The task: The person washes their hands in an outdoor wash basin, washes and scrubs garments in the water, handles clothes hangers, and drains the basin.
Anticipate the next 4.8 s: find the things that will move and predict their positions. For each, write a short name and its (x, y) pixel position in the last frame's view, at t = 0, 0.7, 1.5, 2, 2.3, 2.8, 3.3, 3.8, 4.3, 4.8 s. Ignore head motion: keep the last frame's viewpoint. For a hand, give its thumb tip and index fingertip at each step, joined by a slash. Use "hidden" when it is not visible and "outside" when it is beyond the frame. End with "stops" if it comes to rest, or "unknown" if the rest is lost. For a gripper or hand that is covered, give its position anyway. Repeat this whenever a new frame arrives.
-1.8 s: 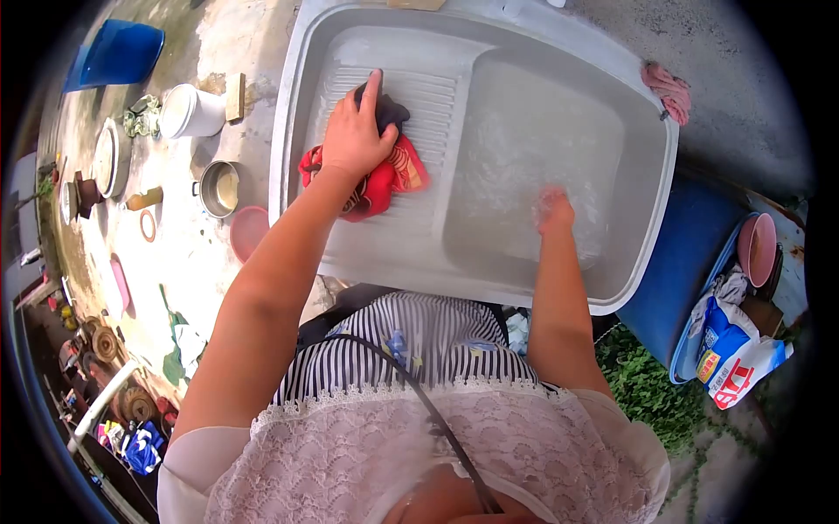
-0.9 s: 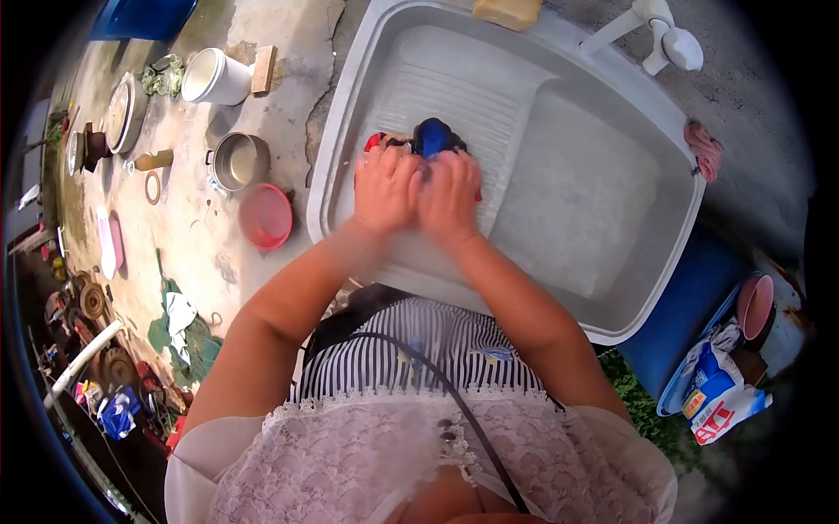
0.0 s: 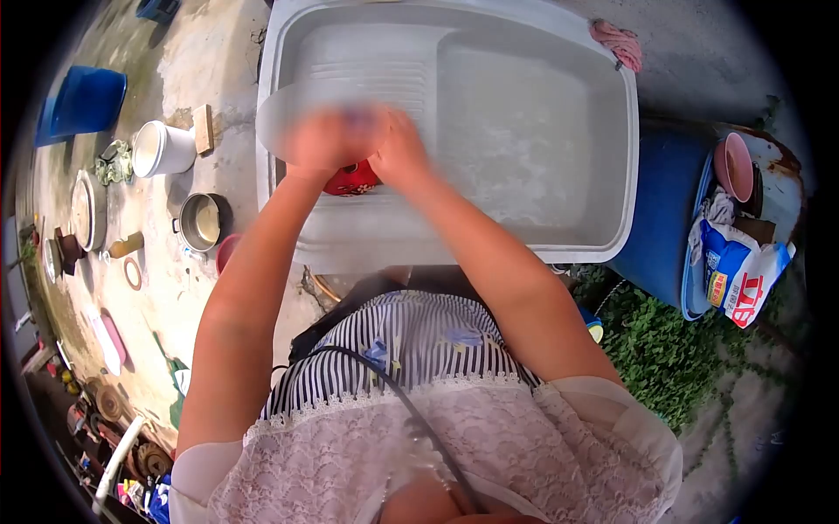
left hand: (348, 115)/(342, 123) (449, 111)/(460, 87) (440, 100)/(439, 104) stops
right hand: (359, 135)/(366, 110) (542, 165)/(555, 146) (536, 151)/(537, 126) (479, 206)/(464, 189) (530, 128)/(543, 100) (469, 202)/(455, 173) (464, 104)/(471, 74) (539, 166)/(538, 137) (470, 203)/(450, 178) (482, 101)/(486, 74)

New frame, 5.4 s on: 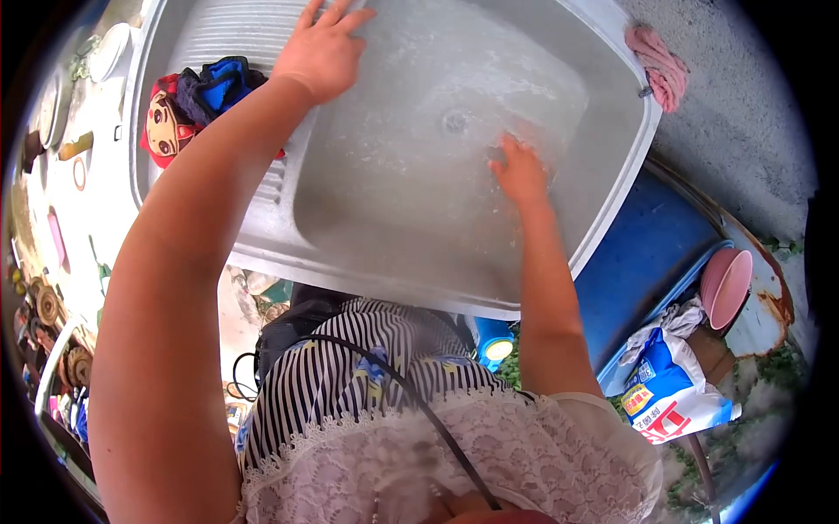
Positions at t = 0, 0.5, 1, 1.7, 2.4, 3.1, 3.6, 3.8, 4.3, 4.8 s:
right hand: (492, 165)/(499, 144) (450, 152)/(442, 137) (569, 185)/(570, 186) (578, 178)/(579, 180) stops

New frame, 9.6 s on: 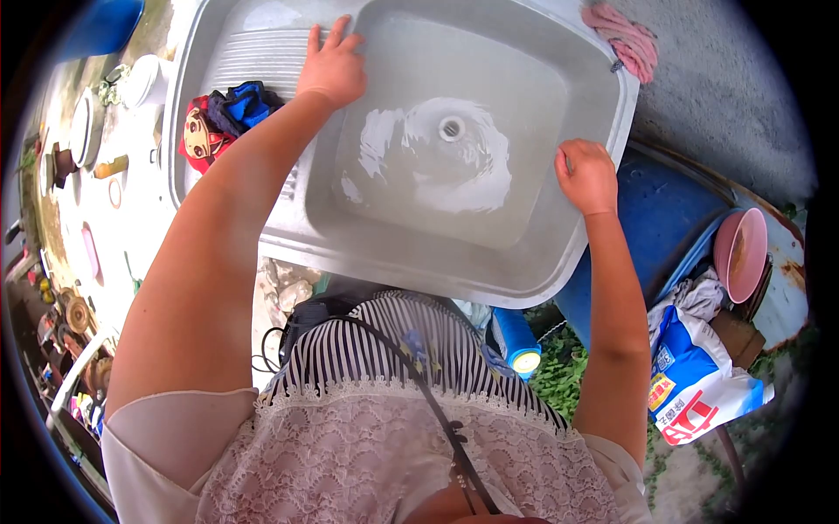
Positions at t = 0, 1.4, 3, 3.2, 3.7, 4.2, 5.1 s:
left hand: (356, 68)/(352, 68) (348, 118)/(340, 120) (351, 109)/(344, 110) stops

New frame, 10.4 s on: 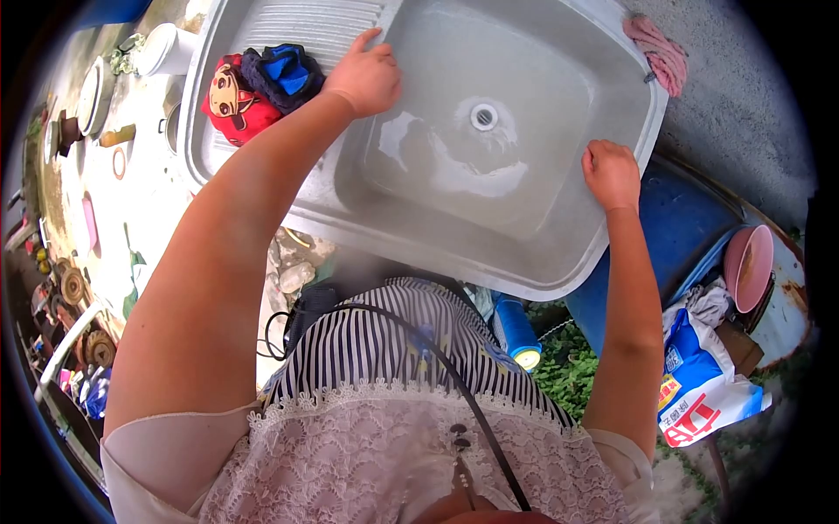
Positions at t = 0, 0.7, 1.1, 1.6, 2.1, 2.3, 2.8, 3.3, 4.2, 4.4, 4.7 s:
right hand: (590, 151)/(595, 157) (477, 71)/(501, 51) (454, 210)/(443, 181) (409, 116)/(414, 83) (520, 111)/(539, 91) (425, 104)/(431, 75) (565, 185)/(577, 190) (584, 182)/(591, 188) (590, 178)/(598, 185) stops

